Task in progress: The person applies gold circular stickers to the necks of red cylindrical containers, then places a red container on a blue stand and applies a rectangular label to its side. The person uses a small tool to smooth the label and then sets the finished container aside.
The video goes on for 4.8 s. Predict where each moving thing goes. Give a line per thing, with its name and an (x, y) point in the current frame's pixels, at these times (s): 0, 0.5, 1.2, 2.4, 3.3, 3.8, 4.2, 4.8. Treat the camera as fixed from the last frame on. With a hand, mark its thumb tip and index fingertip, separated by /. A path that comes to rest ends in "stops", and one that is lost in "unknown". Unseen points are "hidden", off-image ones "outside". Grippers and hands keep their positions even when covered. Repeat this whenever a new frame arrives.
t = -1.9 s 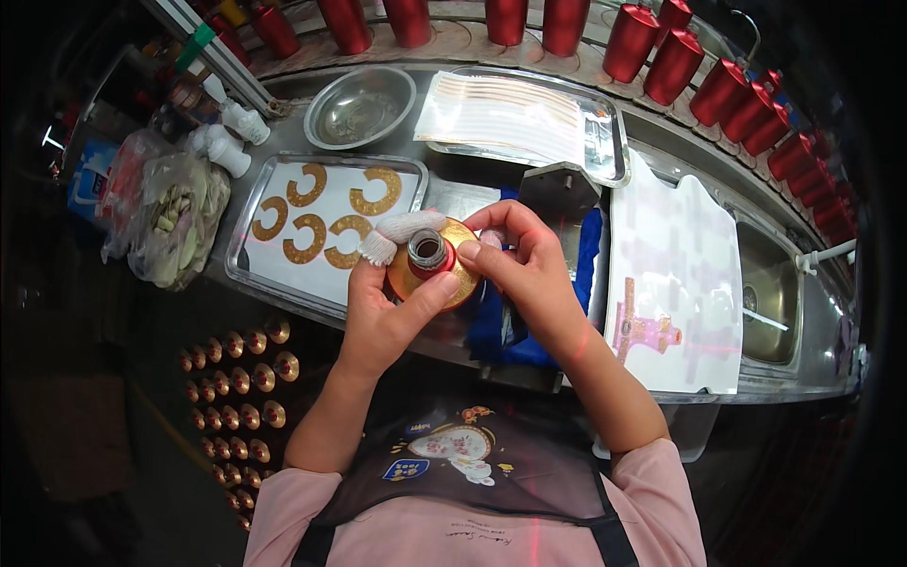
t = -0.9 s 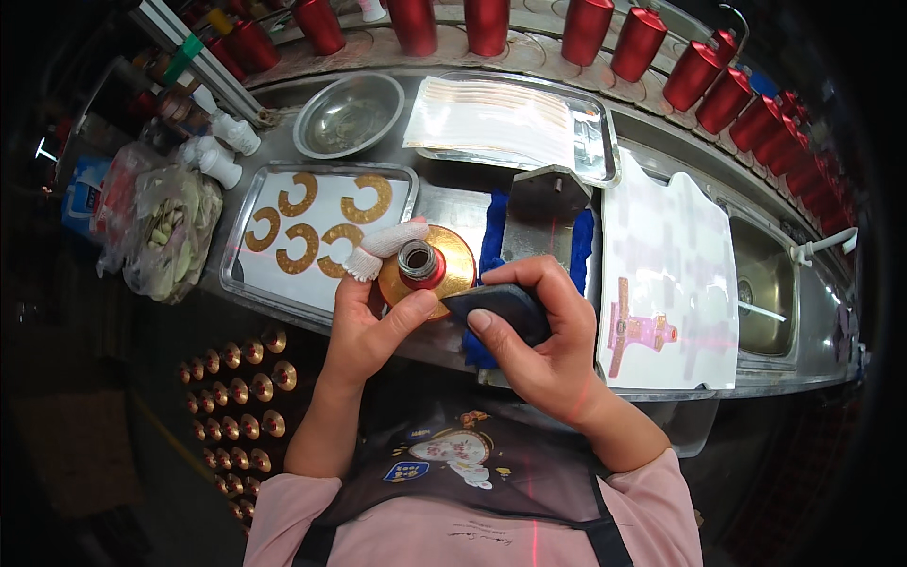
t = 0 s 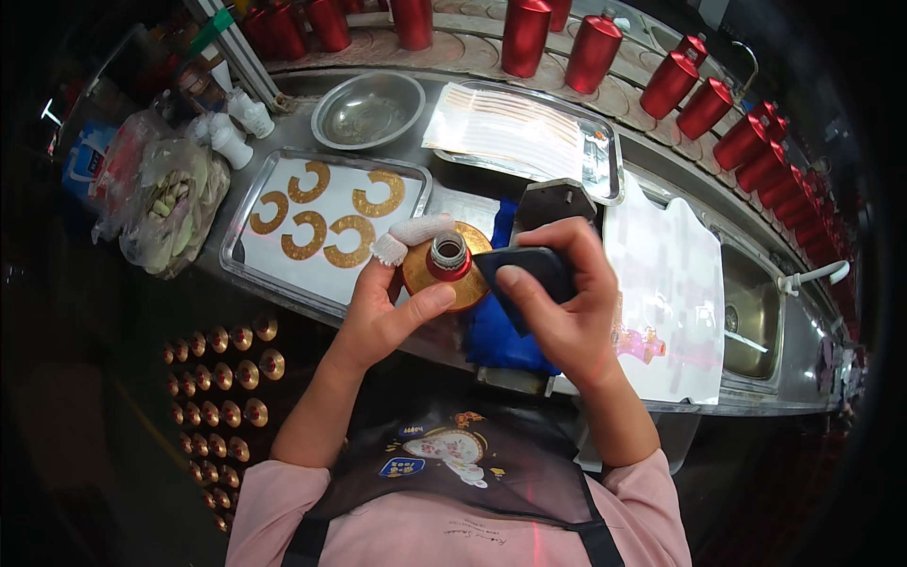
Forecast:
red bottle with gold shoulder: (446, 272) (454, 274) (460, 270) (467, 281) (454, 290) (455, 288) (445, 292) (438, 300)
dark blue scraper: (527, 275) (472, 292) (467, 310) (474, 300) (460, 317) (428, 333) (486, 327) (498, 239)
left hand: (451, 292)/(445, 222) (479, 312)/(450, 231) (499, 293)/(429, 228) (485, 316)/(464, 235) (490, 329)/(438, 251) (481, 326)/(436, 253) (477, 329)/(426, 254) (457, 348)/(439, 249)
right hand: (501, 264)/(521, 238) (486, 321)/(476, 312) (485, 320)/(469, 319) (491, 318)/(481, 311) (478, 343)/(457, 331) (450, 364)/(424, 356) (497, 346)/(495, 336) (475, 244)/(489, 221)

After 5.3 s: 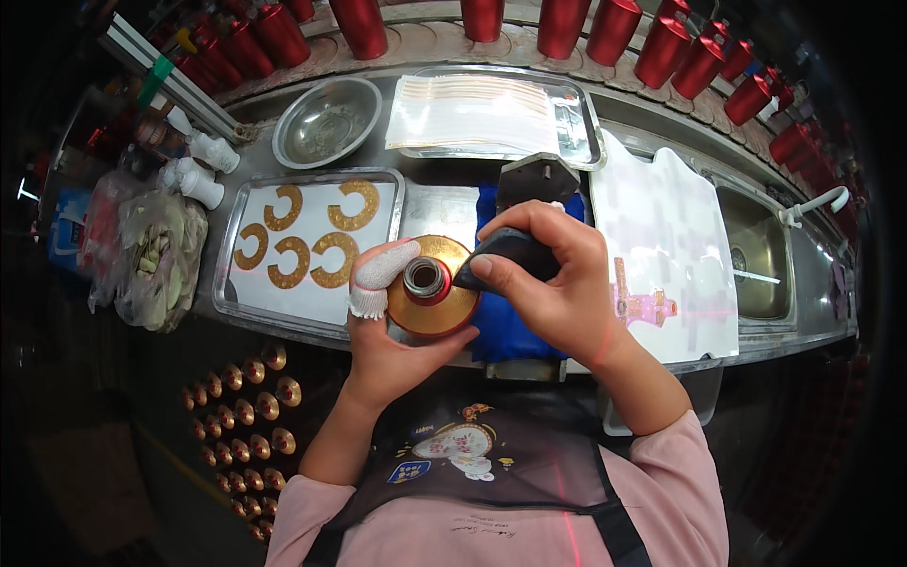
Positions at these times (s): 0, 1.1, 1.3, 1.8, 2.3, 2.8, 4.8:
red bottle with gold shoulder: (432, 292) (423, 282) (429, 289) (410, 281) (395, 265) (377, 247) (503, 326)
dark blue scraper: (507, 258) (458, 198) (443, 203) (420, 177) (432, 179) hidden hidden
left hand: (468, 336)/(409, 253) (444, 341)/(403, 214) (455, 353)/(415, 234) (387, 312)/(372, 235) (377, 285)/(353, 215) (363, 253)/(369, 237) (523, 372)/(479, 260)
right hand: (478, 266)/(492, 239) (427, 207)/(430, 186) (417, 215)/(423, 196) (403, 211)/(408, 177) (413, 209)/(419, 185) (385, 352)/(402, 351) (512, 374)/(514, 255)

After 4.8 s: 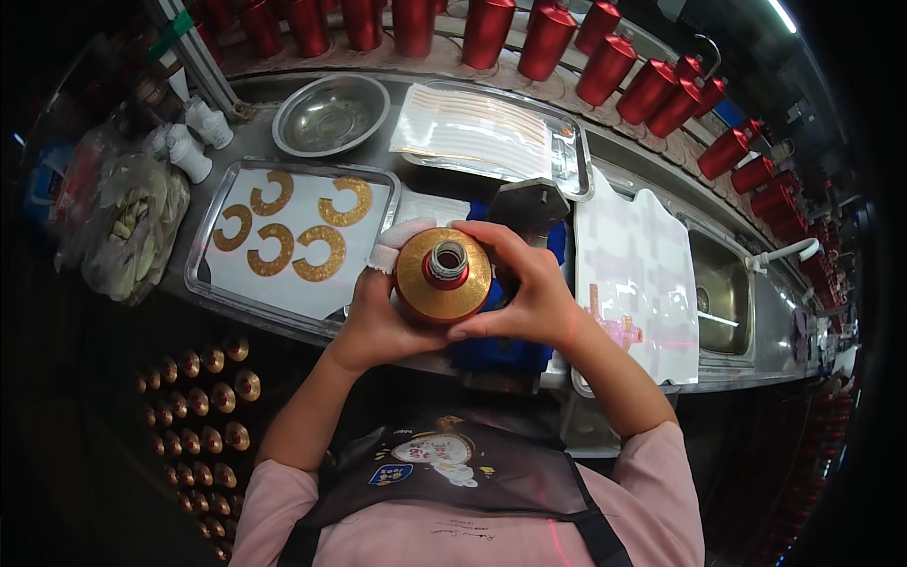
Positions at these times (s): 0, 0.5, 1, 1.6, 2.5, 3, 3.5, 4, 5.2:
red bottle with gold shoulder: (444, 279) (440, 279) (446, 277) (534, 303) (524, 278) (503, 274) stops
dark blue scraper: hidden hidden (542, 363) hidden hidden (581, 362) (587, 354) (675, 293) hidden
thin gold decal strip: hidden hidden hidden hidden hidden hidden hidden (640, 244) (490, 344)
left hand: (460, 336)/(426, 230) (478, 315)/(411, 244) (478, 302)/(418, 209) (560, 263)/(498, 237) (526, 301)/(467, 212) (399, 99)/(367, 88) (387, 91)/(379, 66) (639, 191)/(643, 141) (475, 347)/(448, 273)
right hand: (450, 332)/(457, 224) (443, 346)/(426, 313) (505, 352)/(514, 318) (511, 378)/(559, 303) (513, 372)/(544, 294) (571, 321)/(582, 282) (582, 312)/(591, 274) (645, 233)/(638, 218) (522, 346)/(528, 351)

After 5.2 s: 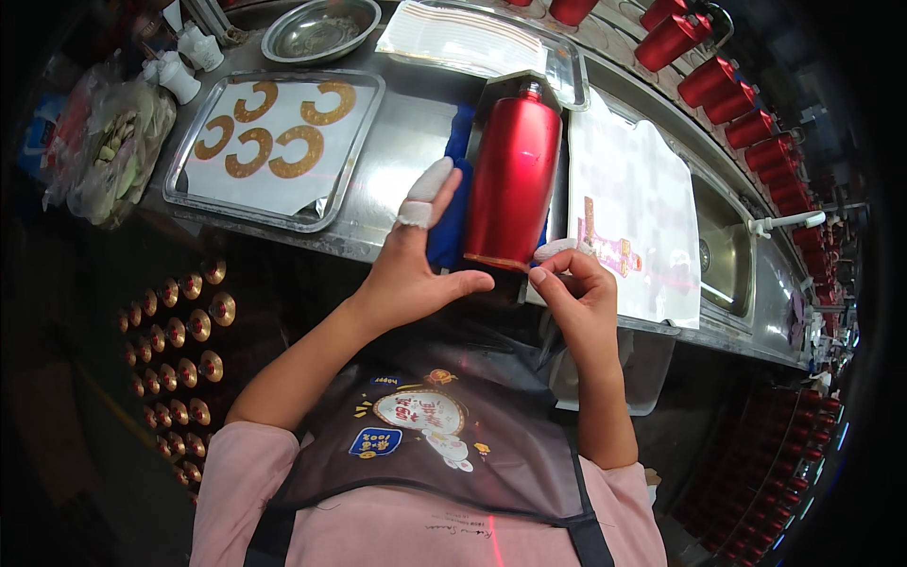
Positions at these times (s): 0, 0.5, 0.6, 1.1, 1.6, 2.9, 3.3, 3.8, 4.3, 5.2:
red bottle with gold shoulder: (513, 179) (513, 179) (513, 179) (513, 179) (513, 179) (513, 179) (513, 179) (513, 179) (506, 159) (501, 160)
dark blue scraper: hidden hidden hidden (550, 336) hidden (543, 325) (540, 322) (538, 320) (535, 315) (547, 332)
thin gold decal strip: (497, 264) (512, 263) (514, 262) (499, 257) hidden (491, 248) (494, 246) (488, 245) (502, 245) (486, 245)
left hand: (480, 264)/(454, 174) (490, 262)/(459, 168) (492, 254)/(456, 166) (464, 235)/(444, 162) unknown

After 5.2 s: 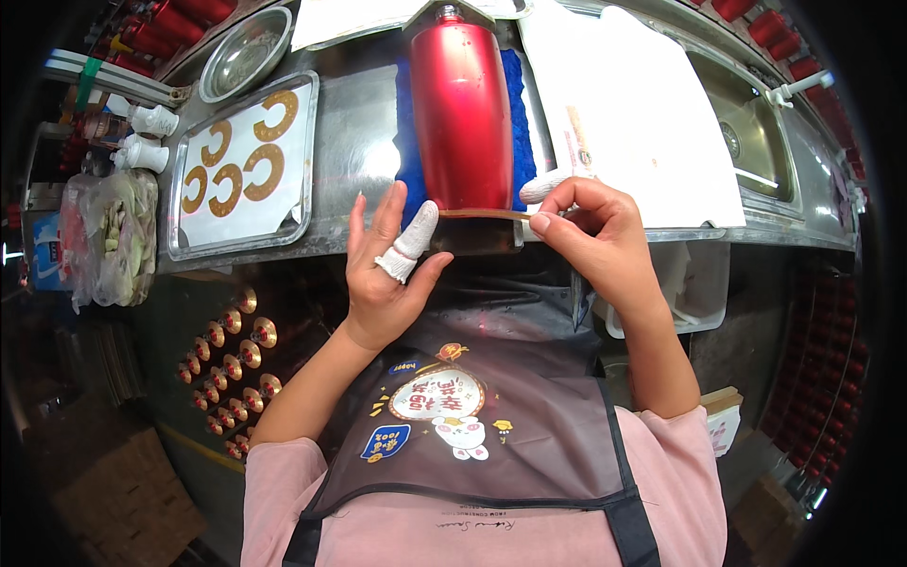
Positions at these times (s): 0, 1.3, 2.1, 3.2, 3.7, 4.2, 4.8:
dark blue scraper: (578, 295) (582, 291) (570, 277) (587, 287) (587, 285) (582, 282) (570, 283)
left hand: (443, 254)/(433, 204) (446, 251)/(440, 205) (481, 217)/(477, 153) (442, 247)/(441, 213) (450, 244)/(458, 209) (446, 246)/(460, 213) (464, 223)/(445, 155)

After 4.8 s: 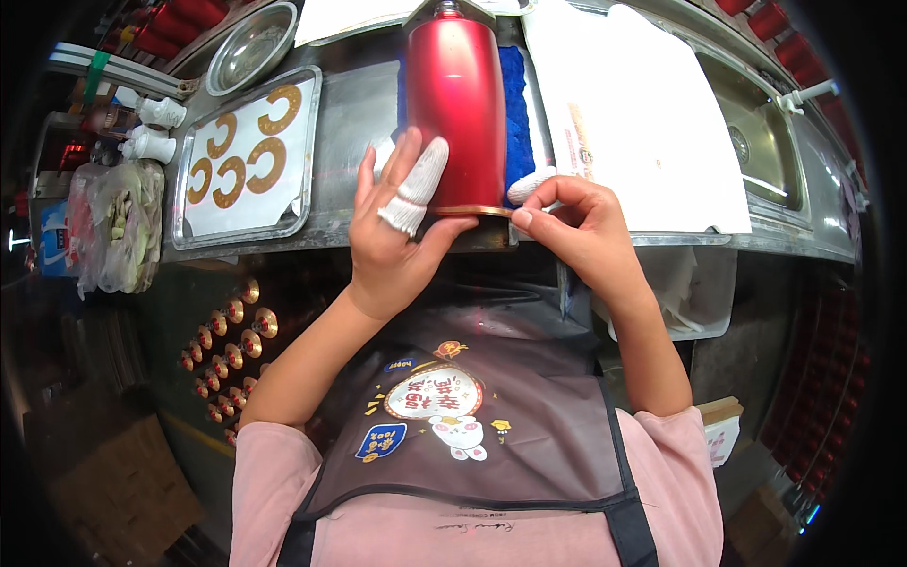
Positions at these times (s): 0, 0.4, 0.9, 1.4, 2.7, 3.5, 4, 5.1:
thin gold decal strip: (475, 210) (489, 208) (504, 207) (478, 213) (477, 209) (493, 207) (478, 210) (464, 212)
left hand: (461, 220)/(441, 152) (441, 247)/(445, 207) (476, 215)/(494, 166) (439, 252)/(429, 209) (443, 246)/(431, 203) (475, 212)/(489, 160) (439, 247)/(433, 205) (440, 242)/(420, 193)
right hand: (518, 217)/(529, 219) (533, 209)/(544, 213) (520, 209)/(531, 212) (527, 222)/(539, 225) (526, 213)/(538, 219) (514, 210)/(523, 212) (525, 217)/(536, 222) (504, 212)/(511, 217)

